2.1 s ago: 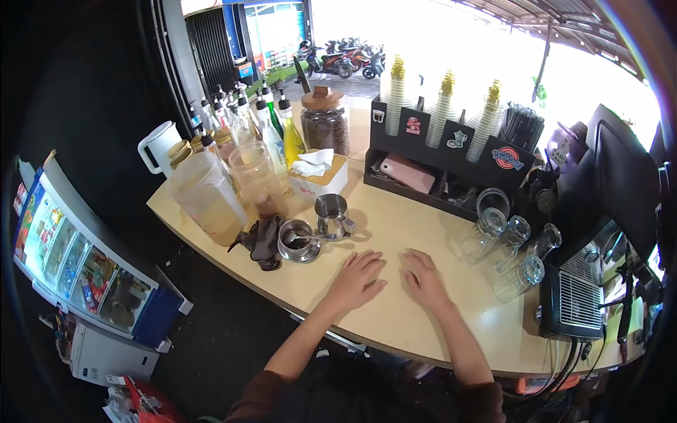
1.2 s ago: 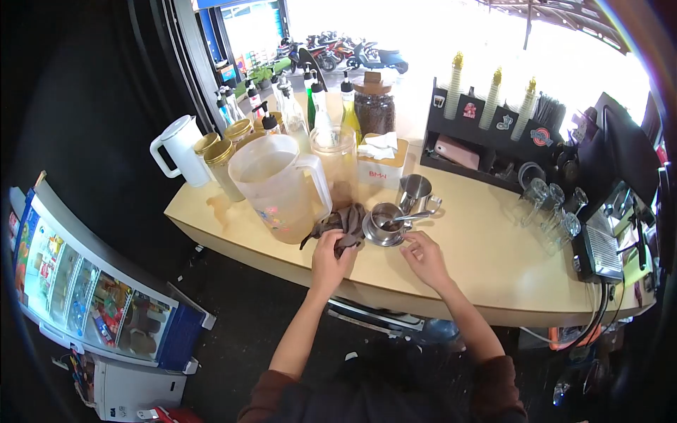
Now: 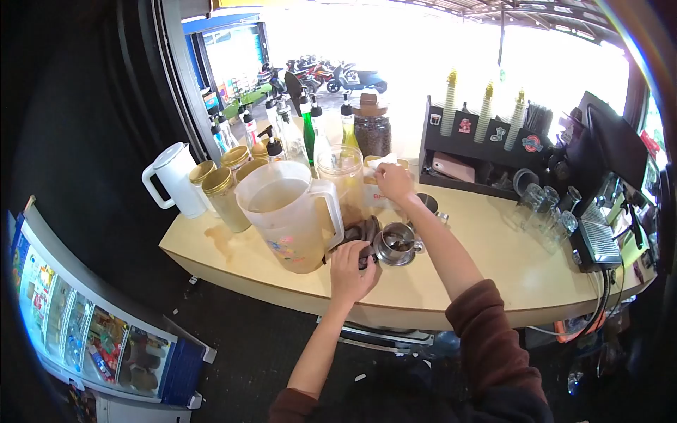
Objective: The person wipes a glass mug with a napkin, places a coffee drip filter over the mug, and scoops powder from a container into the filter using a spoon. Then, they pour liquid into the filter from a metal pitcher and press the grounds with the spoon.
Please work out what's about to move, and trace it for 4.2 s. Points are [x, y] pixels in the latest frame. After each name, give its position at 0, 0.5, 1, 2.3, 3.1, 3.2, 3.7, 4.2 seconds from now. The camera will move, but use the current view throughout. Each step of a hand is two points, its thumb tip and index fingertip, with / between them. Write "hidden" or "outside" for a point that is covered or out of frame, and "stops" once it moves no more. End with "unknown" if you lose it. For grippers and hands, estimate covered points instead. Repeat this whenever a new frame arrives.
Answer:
white paper napkin: [383, 162] [444, 240] [546, 272] [560, 273] [569, 275] [569, 275] [562, 275] [546, 216]
clear glass mug: [526, 207] [526, 207] [526, 207] [524, 203] [513, 251] [509, 251] [498, 248] [498, 248]
left hand: [370, 259]/[366, 244] [444, 240]/[434, 227] [541, 249]/[538, 250] [536, 199]/[521, 183] [502, 247]/[502, 251] [507, 248]/[505, 255] [494, 233]/[489, 247] [493, 238]/[487, 252]
right hand: [377, 175]/[378, 175] [454, 237]/[450, 230] [546, 278]/[548, 266] [564, 273]/[568, 265] [517, 262]/[525, 235] [509, 261]/[519, 234] [547, 284]/[552, 269] [534, 220]/[530, 212]

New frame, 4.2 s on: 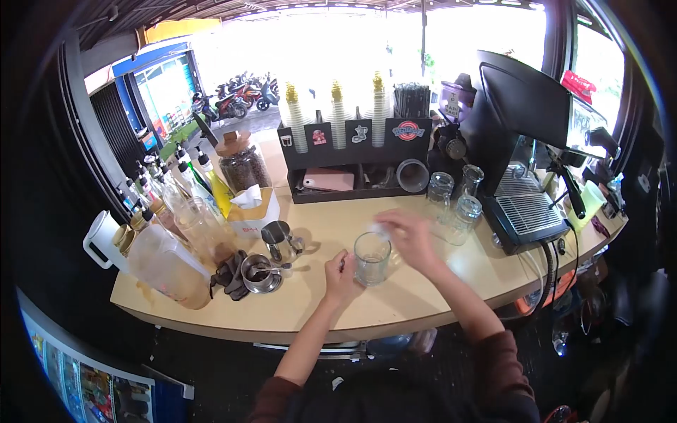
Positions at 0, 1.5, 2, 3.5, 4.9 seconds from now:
white paper napkin: [379, 227] [378, 263] [365, 246] [374, 258] [419, 243]
clear glass mug: [371, 258] [375, 260] [370, 275] [365, 257] [380, 275]
left hand: [351, 254]/[350, 267] [364, 251]/[358, 257] [358, 235]/[358, 259] [354, 246]/[341, 264] [351, 247]/[351, 267]
right hand: [383, 229]/[376, 220] [387, 260]/[375, 258] [389, 257]/[370, 240] [399, 274]/[379, 239] [427, 248]/[424, 231]

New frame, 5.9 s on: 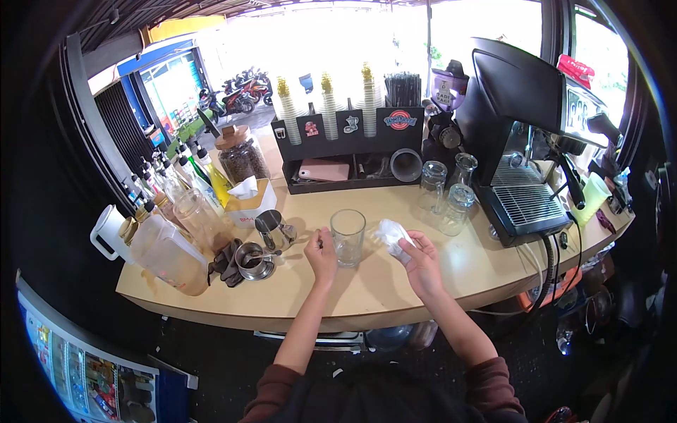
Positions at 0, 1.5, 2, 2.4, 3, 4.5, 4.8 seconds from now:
white paper napkin: [392, 237] [371, 228] [320, 197] [312, 211] stops
clear glass mug: [347, 238] [343, 237] [343, 236] [342, 236] [339, 237] [334, 247] [334, 247]
metal coffee drip filter: [254, 261] [254, 261] [254, 261] [254, 261] [254, 261] [248, 258] [255, 240]
metal spoon: [264, 255] [264, 255] [264, 255] [264, 255] [264, 255] [263, 256] [273, 242]
left hand: [325, 227]/[328, 244] [325, 234]/[325, 243] [328, 236]/[327, 243] [324, 234]/[324, 238] [318, 236]/[317, 232] [253, 272]/[227, 241] [258, 258]/[236, 215]
right hand: [401, 242]/[403, 234] [374, 225]/[369, 220] [332, 196]/[331, 195] [355, 188]/[353, 184] [339, 261]/[350, 224] [276, 266]/[278, 247] [292, 266]/[294, 245]

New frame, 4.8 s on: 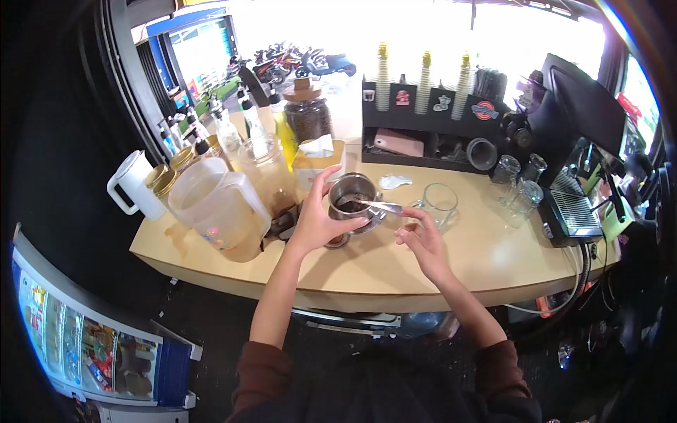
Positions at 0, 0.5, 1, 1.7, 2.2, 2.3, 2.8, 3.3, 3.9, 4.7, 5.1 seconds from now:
metal coffee drip filter: [354, 201] [443, 184] [440, 190] stops
metal spoon: [379, 205] [456, 195] [452, 199] [422, 190] [427, 184] stops
round metal filter lid: [336, 239] [336, 239] [336, 239] [336, 239] [336, 239] [339, 234] [353, 235] [442, 244] [494, 228] [465, 160] [463, 155]
left hand: [363, 222]/[339, 168] [448, 203]/[445, 148] [444, 209]/[438, 148] [420, 202]/[411, 191] [349, 257]/[325, 216] [344, 259]/[321, 218] [362, 255]/[340, 212] [438, 274]/[437, 204] [474, 251]/[474, 189] [399, 211]/[392, 187] [404, 209]/[396, 188]
right hand: [401, 235]/[402, 212] [486, 211]/[488, 196] [471, 204]/[471, 185] [478, 193]/[479, 172] [466, 201]/[469, 181] [463, 202]/[465, 182] [471, 210]/[474, 192] [462, 234]/[454, 246] [506, 222]/[504, 233] [478, 157]/[476, 166] [474, 156]/[473, 163]

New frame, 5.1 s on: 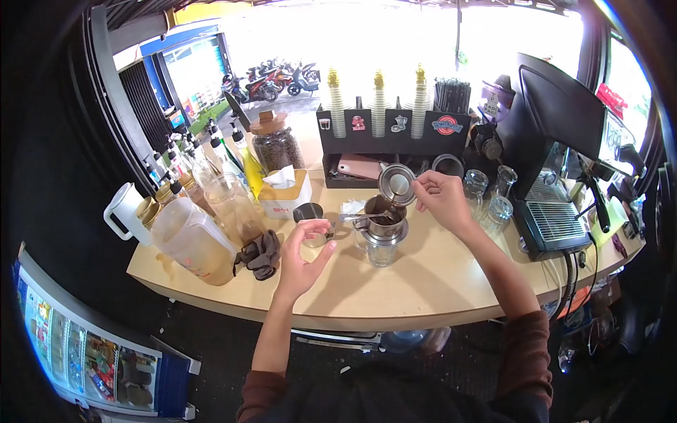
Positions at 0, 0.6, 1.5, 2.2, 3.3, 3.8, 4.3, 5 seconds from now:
round metal filter lid: [398, 184] [422, 179] [419, 239] [412, 242] stops
small metal pitcher: [310, 220] [310, 220] [310, 220] [310, 220] [310, 220] [312, 226] [307, 247] [341, 274]
dark brown cloth: [258, 255] [258, 255] [258, 255] [258, 255] [270, 271] [274, 270] [274, 270] [284, 252]
left hand: [334, 244]/[326, 224] [339, 247]/[329, 228] [392, 255]/[354, 222] [291, 264]/[262, 246] [256, 275]/[231, 260] [254, 276]/[230, 262] [252, 276]/[230, 263] [303, 266]/[300, 250]
right hand: [413, 184]/[414, 190] [438, 179]/[437, 186] [432, 239]/[433, 243] [427, 244]/[428, 239] [300, 285]/[282, 271] [321, 228]/[327, 230] [325, 238]/[331, 249] [366, 264]/[369, 275]

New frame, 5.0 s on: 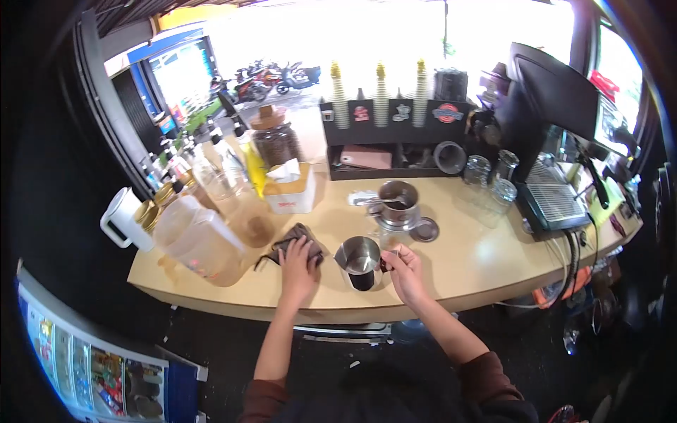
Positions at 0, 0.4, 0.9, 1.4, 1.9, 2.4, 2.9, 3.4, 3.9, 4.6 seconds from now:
metal spoon: [380, 200] [380, 200] [380, 200] [380, 200] [380, 200] [380, 200] [385, 200] [374, 184] stops
small metal pitcher: [360, 262] [449, 245] [453, 223] [454, 223] [453, 224] [453, 224] [454, 223] [459, 207] [437, 160] [420, 154]
dark brown cloth: [295, 245] [305, 233] [305, 232] [313, 235] stops
clear plastic powder container: [245, 211] [245, 211] [245, 211] [240, 200] [274, 192] stops
left hand: [314, 259]/[310, 243] [330, 248]/[318, 229] [331, 246]/[315, 225] [264, 208]/[218, 218] [300, 212]/[262, 203] [355, 232]/[330, 204] [373, 205]/[370, 195] [351, 181]/[351, 180] [346, 187]/[347, 185] [345, 183]/[346, 182]
right hand: [384, 251]/[387, 261] [468, 243]/[471, 253] [474, 221]/[473, 232] [474, 222]/[470, 231] [475, 222]/[470, 232] [473, 223]/[469, 228] [473, 223]/[472, 231] [477, 202]/[481, 210] [450, 144]/[462, 145] [426, 143]/[441, 143]

